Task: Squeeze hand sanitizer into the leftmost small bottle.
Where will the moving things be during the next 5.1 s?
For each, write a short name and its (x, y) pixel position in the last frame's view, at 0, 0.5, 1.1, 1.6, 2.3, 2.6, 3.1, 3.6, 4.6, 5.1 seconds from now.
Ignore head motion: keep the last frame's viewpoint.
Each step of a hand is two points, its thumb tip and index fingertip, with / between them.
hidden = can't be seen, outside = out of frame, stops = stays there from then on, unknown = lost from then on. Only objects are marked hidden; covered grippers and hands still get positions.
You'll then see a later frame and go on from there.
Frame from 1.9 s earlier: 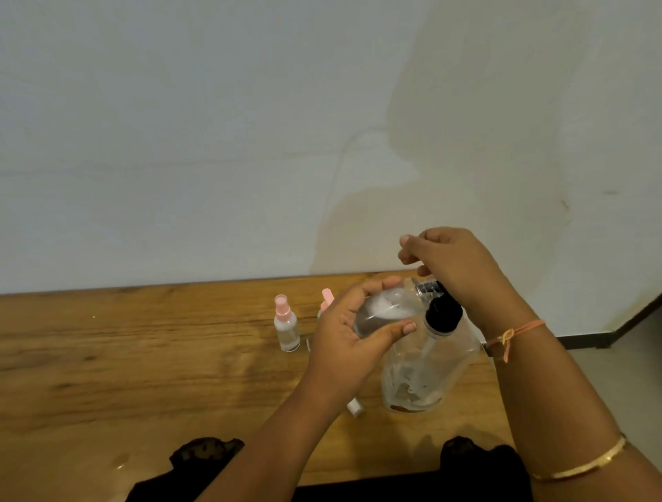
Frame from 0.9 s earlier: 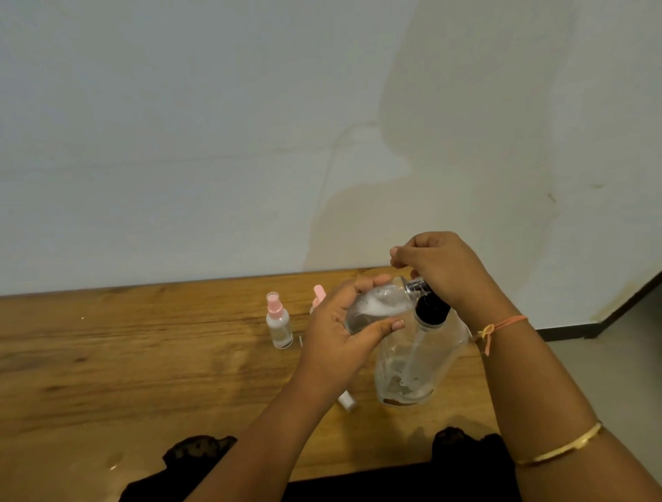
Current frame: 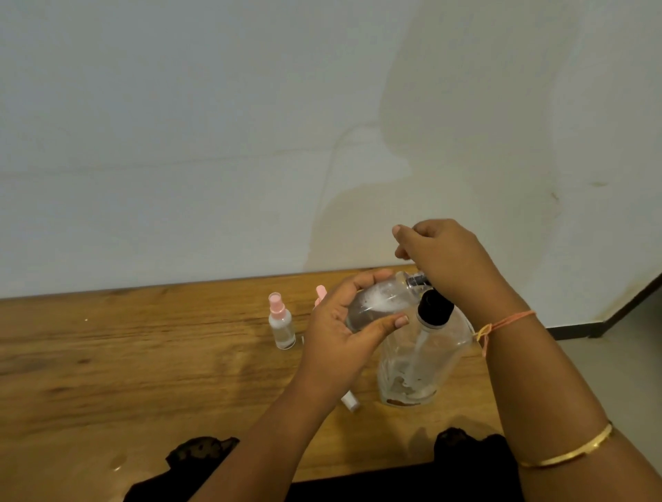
right hand: (396, 221)/(401, 249) (391, 205)/(400, 239) (394, 211)/(396, 240) (394, 218)/(399, 244) (396, 215)/(400, 239) (395, 244)/(400, 263) (388, 249)/(393, 267) (389, 244)/(391, 262) (380, 230)/(388, 251) (384, 229)/(387, 251)

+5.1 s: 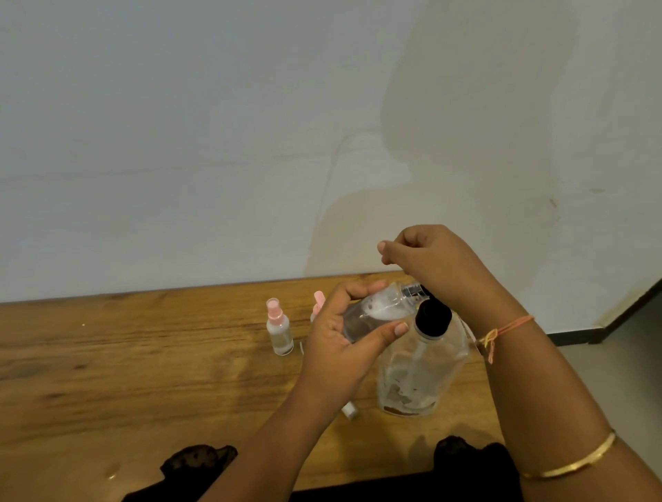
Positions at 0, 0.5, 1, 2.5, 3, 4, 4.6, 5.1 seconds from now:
left hand: (409, 325)/(387, 290) (405, 327)/(388, 291) (405, 328)/(388, 295) (409, 326)/(392, 293) (408, 326)/(389, 292) (405, 325)/(388, 293) (413, 326)/(392, 285) (410, 327)/(397, 278)
right hand: (381, 235)/(384, 257) (380, 233)/(386, 254) (384, 235)/(388, 258) (384, 253)/(383, 276) (382, 253)/(381, 275) (375, 241)/(376, 263) (377, 255)/(383, 269) (375, 257)/(382, 269)

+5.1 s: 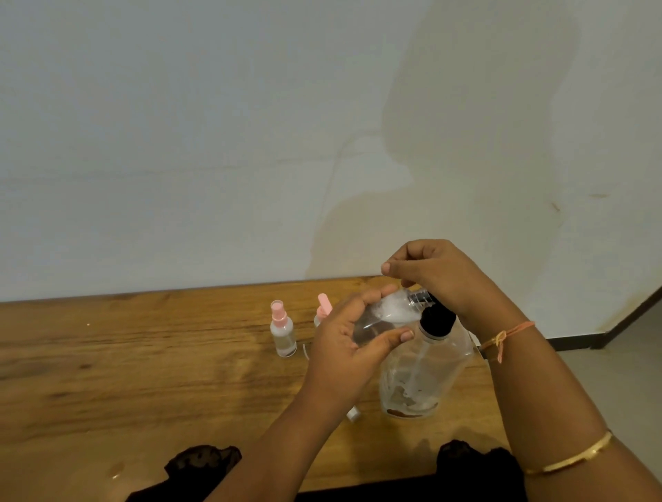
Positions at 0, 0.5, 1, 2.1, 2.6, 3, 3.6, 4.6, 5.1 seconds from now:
right hand: (380, 261)/(386, 273) (379, 248)/(389, 265) (384, 231)/(389, 251) (378, 234)/(386, 256) (386, 231)/(391, 253) (387, 253)/(390, 274) (385, 256)/(390, 275) (386, 255)/(393, 272) (384, 239)/(390, 260)

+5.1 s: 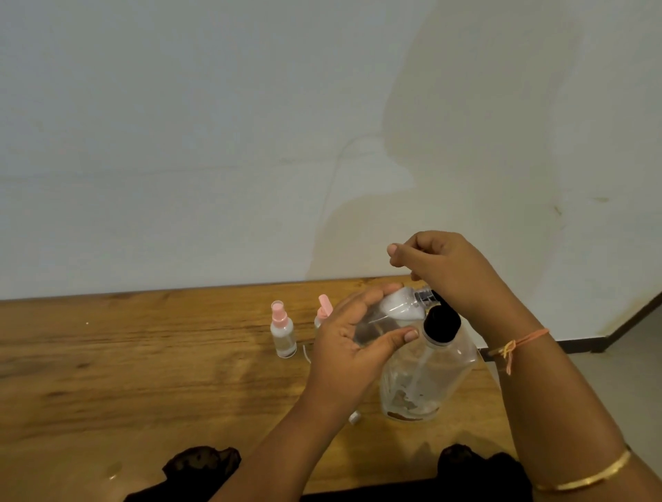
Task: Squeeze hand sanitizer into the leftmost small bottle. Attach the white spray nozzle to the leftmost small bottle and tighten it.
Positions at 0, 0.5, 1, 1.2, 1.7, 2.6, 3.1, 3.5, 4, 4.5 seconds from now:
small clear bottle: (391, 314) (382, 314) (373, 311) (368, 316) (332, 328) (292, 349) (286, 327) (256, 310) stops
white spray nozzle: (354, 417) (354, 417) (354, 417) (354, 417) (354, 417) (327, 388) (326, 368) (331, 324) (343, 322) (353, 323)
left hand: (417, 329)/(405, 282) (412, 333)/(399, 284) (401, 331)/(384, 290) (396, 336)/(377, 292) (364, 348)/(334, 307) (316, 363)/(290, 329) (313, 336)/(284, 309) (283, 307)/(250, 290) (287, 305)/(255, 287) (288, 306)/(257, 288)
right hand: (387, 239)/(393, 261) (394, 233)/(393, 260) (409, 221)/(400, 248) (416, 219)/(405, 245) (431, 195)/(417, 225) (332, 392)/(328, 374) (325, 369)/(322, 352) (317, 317)/(313, 298) (339, 301)/(325, 322) (350, 300)/(322, 325)

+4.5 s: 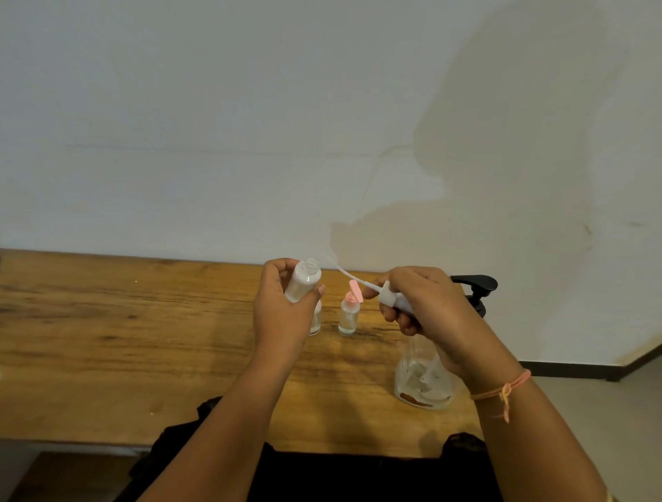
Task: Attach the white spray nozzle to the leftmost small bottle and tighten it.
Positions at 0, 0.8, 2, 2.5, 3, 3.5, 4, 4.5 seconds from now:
small clear bottle: (302, 282) (331, 296) (356, 303) (355, 304) (360, 305) (363, 307) stops
white spray nozzle: (391, 297) (378, 274) (371, 267) (363, 269) (370, 268) stops
left hand: (326, 283)/(302, 263) (354, 304)/(337, 282) (378, 307)/(360, 289) (378, 310)/(359, 290) (383, 314)/(362, 294) stops
right hand: (387, 280)/(360, 298) (374, 275)/(363, 249) (350, 267)/(375, 241) (356, 277)/(358, 250) (355, 278)/(357, 252) (360, 279)/(354, 255) stops

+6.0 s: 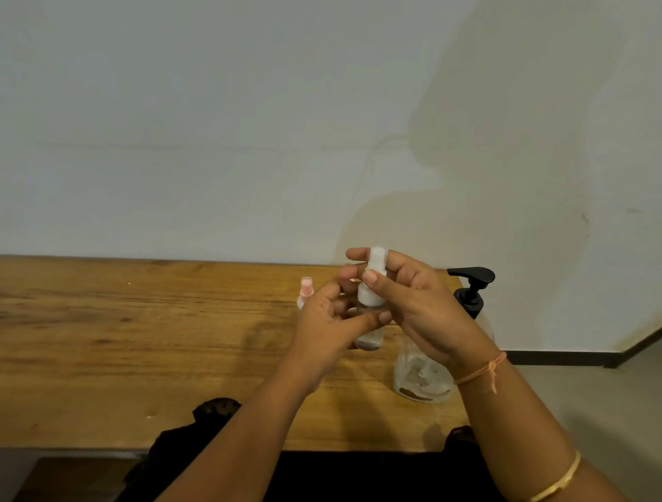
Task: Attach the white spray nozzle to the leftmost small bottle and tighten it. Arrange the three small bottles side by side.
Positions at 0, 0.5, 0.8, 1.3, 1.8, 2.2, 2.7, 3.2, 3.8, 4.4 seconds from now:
small clear bottle: (370, 314) (369, 316) (365, 319) (364, 320) (361, 326) (338, 330) (309, 318) (269, 305) (268, 307) (281, 309)
white spray nozzle: (376, 264) (371, 261) (369, 268) (372, 270) (369, 270) (344, 270) (318, 273) (270, 278) (267, 283) (279, 284)
small bottle with pink pump: (358, 335) (358, 335) (358, 335) (358, 335) (358, 335) (358, 335) (358, 335) (358, 335) (358, 335) (332, 306)
left hand: (385, 317)/(373, 282) (381, 313)/(378, 286) (380, 311)/(370, 273) (379, 314)/(371, 275) (374, 316)/(377, 291) (353, 318)/(364, 300) (326, 312)/(328, 292) (286, 301)/(272, 285) (290, 318)/(258, 278) (297, 311)/(280, 290)
right hand: (363, 271)/(347, 252) (371, 266)/(346, 251) (359, 270)/(349, 265) (357, 271)/(345, 272) (361, 272)/(343, 272) (337, 272)/(315, 264) (317, 277)/(307, 268) (349, 299)/(342, 293) (351, 299)/(367, 286) (336, 309)/(342, 286)

